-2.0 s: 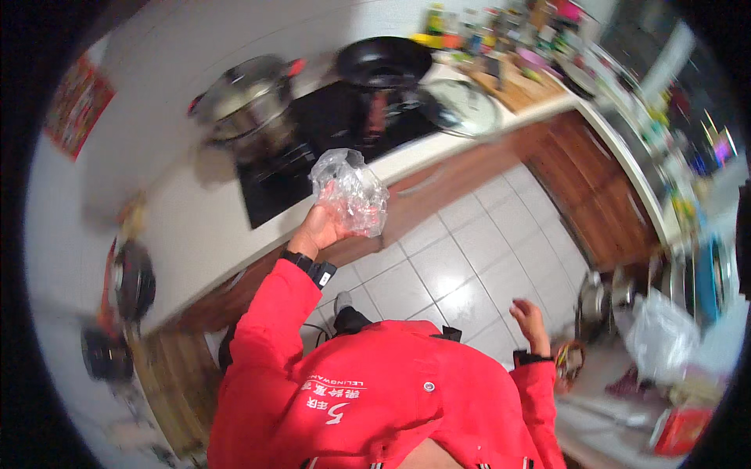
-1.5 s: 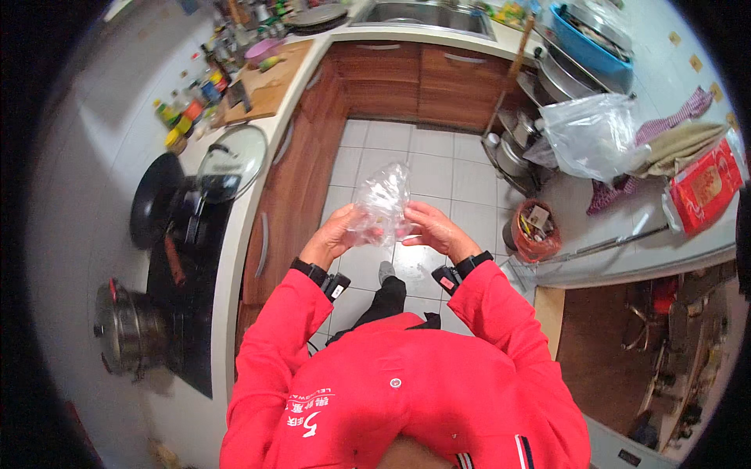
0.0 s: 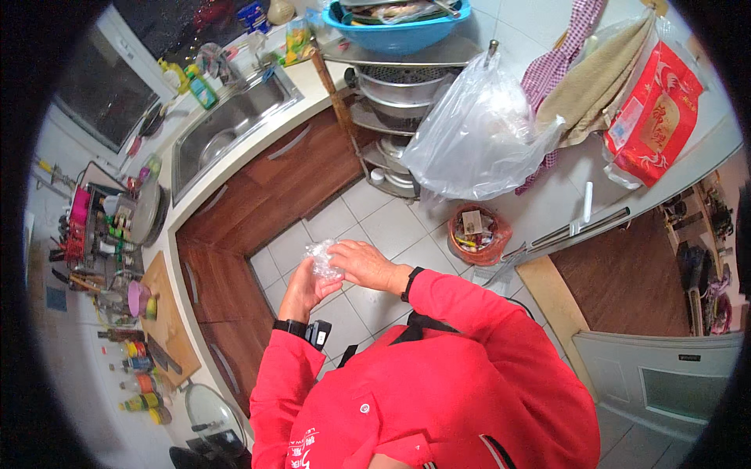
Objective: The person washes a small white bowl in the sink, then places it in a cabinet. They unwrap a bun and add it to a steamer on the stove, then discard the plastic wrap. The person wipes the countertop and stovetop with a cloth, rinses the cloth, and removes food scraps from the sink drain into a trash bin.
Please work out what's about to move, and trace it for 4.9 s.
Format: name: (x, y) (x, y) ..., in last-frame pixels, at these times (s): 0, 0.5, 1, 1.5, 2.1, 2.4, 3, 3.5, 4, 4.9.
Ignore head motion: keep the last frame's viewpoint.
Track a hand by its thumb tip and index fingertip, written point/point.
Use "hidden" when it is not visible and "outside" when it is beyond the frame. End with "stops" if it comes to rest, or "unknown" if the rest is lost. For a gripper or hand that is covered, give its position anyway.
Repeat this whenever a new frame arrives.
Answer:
clear plastic wrap: (325, 258) (339, 239) (334, 253) (314, 271) (317, 270) (319, 272) (332, 258) (344, 266) (405, 262) (506, 239)
large translucent plastic bag: (481, 138) (481, 138) (481, 138) (495, 137) (536, 142) (539, 141) (512, 147) stops
left hand: (313, 254)/(329, 254) (329, 226)/(344, 228) (333, 240)/(338, 236) (309, 263)/(312, 258) (312, 267)/(315, 262) (314, 269)/(316, 264) (330, 248)/(334, 245) (349, 245)/(354, 245) (358, 252)/(359, 252) (284, 310)/(289, 311)
right hand: (343, 273)/(332, 261) (351, 227)/(348, 222) (353, 243)/(343, 218) (475, 196)/(469, 196) (579, 211)/(576, 209) (580, 206)/(580, 206) (421, 256)/(421, 243) (361, 272)/(351, 240) (419, 253)/(418, 246) (510, 225)/(509, 230)

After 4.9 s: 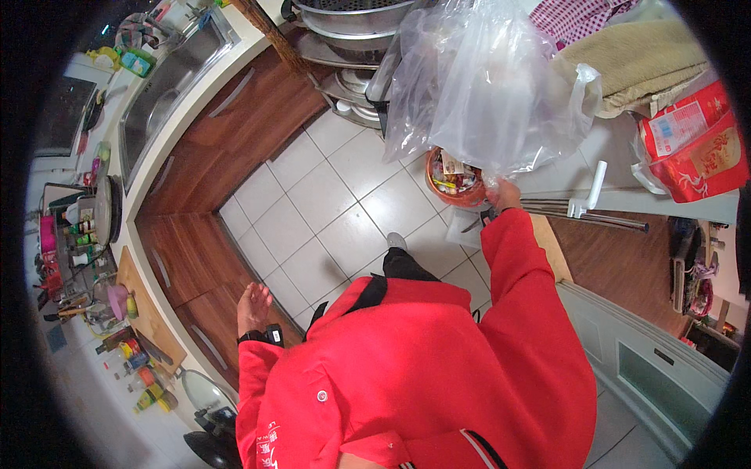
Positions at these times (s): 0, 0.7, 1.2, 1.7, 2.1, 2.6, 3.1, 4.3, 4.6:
clear plastic wrap: (490, 184) (457, 167) (457, 167) (457, 167) hidden hidden hidden hidden hidden
glass pan lid: (210, 402) (210, 402) (210, 402) (210, 402) (210, 402) (210, 402) (210, 402) (202, 422) (195, 439)
left hand: (249, 286)/(254, 284) (253, 289)/(258, 289) (250, 294)/(256, 292) (251, 313)/(256, 311) (231, 295)/(236, 293) (230, 315)/(234, 310) (245, 411)/(248, 405) (206, 429)/(212, 422) (212, 457)/(218, 448)
right hand: (497, 176)/(495, 180) (498, 170)/(494, 171) (485, 207)/(483, 216) (429, 194)/(428, 203) (370, 155)/(374, 159) (283, 127)/(292, 131) (218, 185)/(225, 182) (256, 207)/(260, 205) (240, 214)/(242, 214)

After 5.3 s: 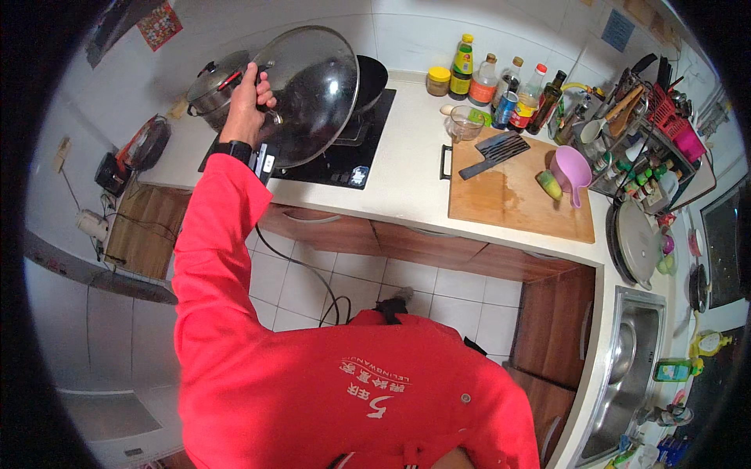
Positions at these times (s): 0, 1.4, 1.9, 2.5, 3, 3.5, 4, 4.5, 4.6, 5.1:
glass pan lid: (297, 97) (342, 89) hidden hidden (339, 81) stops
gray, green and pink cloth: (674, 415) (674, 415) (674, 415) (680, 413) (655, 438) (612, 361) (648, 267) (634, 259) (635, 260) (638, 238)
left hand: (254, 62)/(264, 76) (313, 75)/(319, 72) (368, 36)/(354, 27) (551, 191)/(545, 192) (584, 277)/(580, 274) (577, 294)/(570, 294) (575, 245)/(570, 251) (616, 254)/(621, 241) (616, 256)/(626, 242) (608, 258)/(622, 247)
right hand: (492, 373)/(490, 375) (488, 354)/(485, 357) (548, 348)/(547, 347) (673, 414)/(671, 417) (651, 461)/(654, 451) (585, 352)/(598, 346) (644, 271)/(653, 262) (630, 261)/(639, 257) (628, 261)/(638, 255) (634, 232)/(638, 228)

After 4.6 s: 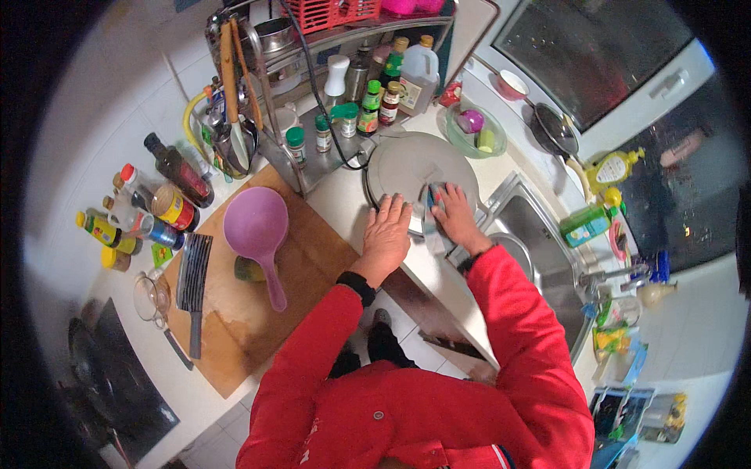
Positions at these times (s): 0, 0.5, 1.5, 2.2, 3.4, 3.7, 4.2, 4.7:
gray, green and pink cloth: (437, 212) (425, 162) (382, 197) (382, 246) (522, 160) (509, 167) (475, 214) (448, 276)
left hand: (406, 234)/(407, 206) (400, 243)/(406, 213) (396, 257)/(402, 238) (341, 290)/(340, 288) (464, 246)/(466, 227) (462, 249)/(462, 231) (449, 251)/(449, 235) (443, 245)/(439, 230)
right hand: (432, 209)/(439, 186) (417, 155)/(418, 143) (395, 191)/(381, 179) (365, 254)/(361, 238) (505, 162)/(510, 154) (481, 174)/(489, 160) (443, 224)/(444, 209) (412, 285)/(426, 265)

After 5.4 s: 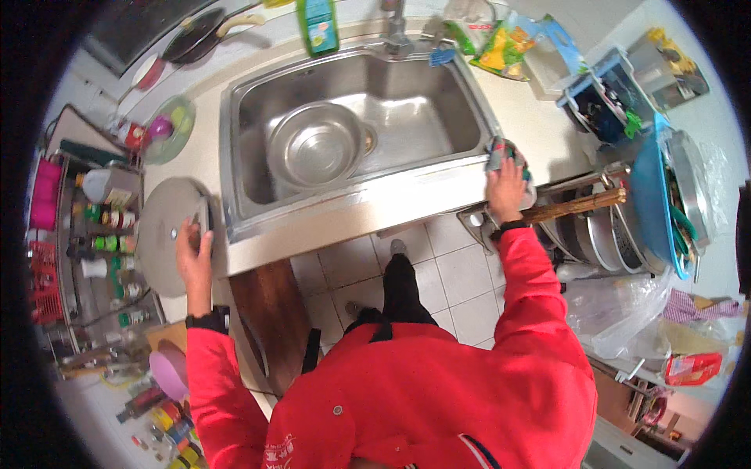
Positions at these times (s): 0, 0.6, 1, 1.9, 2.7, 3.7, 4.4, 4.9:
gray, green and pink cloth: (508, 168) (507, 171) (557, 151) (508, 107) (512, 153) (533, 266) (513, 161) (528, 233)
left hand: (204, 233)/(191, 222) (276, 216)/(265, 198) (262, 206)/(251, 198) (273, 194)/(268, 194) (278, 197)/(277, 196) (283, 237)/(284, 229) (271, 211)/(263, 195) (277, 207)/(269, 190)
right hand: (489, 177)/(502, 161) (485, 181)/(500, 164) (541, 144)/(558, 146) (490, 104)/(503, 97) (507, 163)/(496, 144) (545, 271)/(543, 258) (507, 178)/(500, 163) (546, 243)/(540, 228)

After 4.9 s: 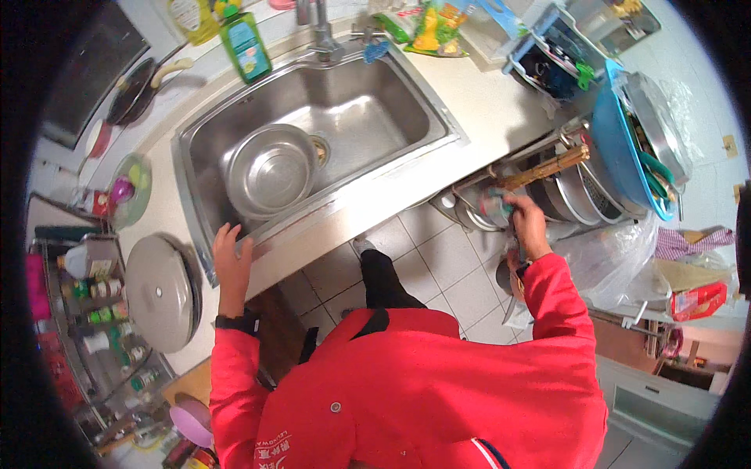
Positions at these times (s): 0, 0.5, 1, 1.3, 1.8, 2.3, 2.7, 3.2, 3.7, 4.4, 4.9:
gray, green and pink cloth: (498, 208) (315, 230) (209, 133) (196, 121) (210, 234) (187, 134) (231, 96) (200, 146) (215, 247) (444, 122) (393, 67)
left hand: (247, 242)/(236, 228) (257, 253)/(242, 242) (255, 257)/(242, 249) (262, 262)/(244, 254) (247, 261)/(233, 256) (256, 271)/(248, 262) (248, 258)/(240, 251) (238, 286)/(232, 281) (224, 286)/(213, 278) (271, 233)/(261, 225) (275, 236)/(263, 229)
right hand: (518, 213)/(509, 199) (329, 254)/(313, 252) (216, 125)/(204, 119) (191, 137)/(186, 127) (225, 243)/(215, 249) (192, 137)/(187, 135) (232, 99)/(234, 95) (198, 164)/(198, 159) (226, 273)/(220, 272) (452, 144)/(445, 142) (393, 71)/(385, 63)

